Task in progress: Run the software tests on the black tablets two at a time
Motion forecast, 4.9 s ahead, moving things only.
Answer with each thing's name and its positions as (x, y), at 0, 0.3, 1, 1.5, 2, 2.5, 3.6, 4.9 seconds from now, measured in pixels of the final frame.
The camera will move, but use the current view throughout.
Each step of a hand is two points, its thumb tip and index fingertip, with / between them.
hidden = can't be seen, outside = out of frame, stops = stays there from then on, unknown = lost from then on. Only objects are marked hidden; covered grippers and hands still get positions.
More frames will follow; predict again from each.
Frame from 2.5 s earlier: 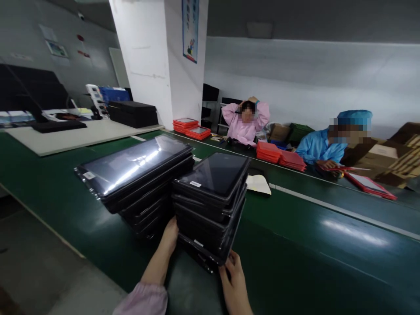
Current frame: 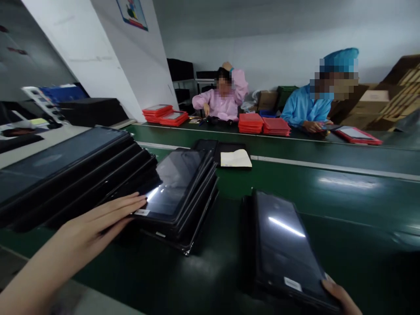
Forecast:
black tablet with white label: hidden (273, 245) (265, 250) (271, 258) (333, 293) (324, 286) (294, 265) (292, 256)
black tablet with white label: hidden (242, 249) (234, 249) (235, 249) (255, 256) (245, 263) (235, 269) (237, 240)

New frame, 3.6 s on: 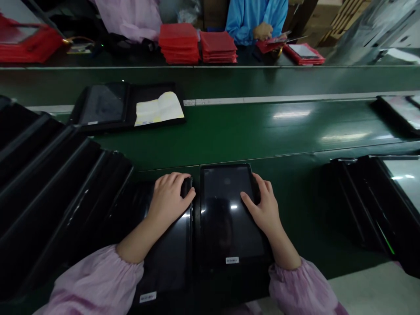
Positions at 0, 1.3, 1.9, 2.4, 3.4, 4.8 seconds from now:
black tablet with white label: (164, 245) (126, 236) stops
right hand: (242, 191)/(249, 174) (259, 192)/(255, 188) (248, 215)/(241, 213) (258, 205)/(258, 183) (228, 247)/(264, 201) (214, 256)/(204, 258)

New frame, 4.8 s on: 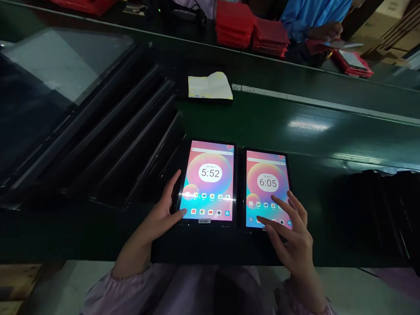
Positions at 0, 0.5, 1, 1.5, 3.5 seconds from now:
left hand: (188, 203)/(177, 169) (188, 202)/(177, 169) (187, 202)/(177, 169) (184, 190)/(177, 170) unknown
right hand: (268, 220)/(256, 221) (269, 217)/(258, 217) (263, 216)/(254, 216) (290, 185)/(279, 183) (290, 183)/(277, 182)

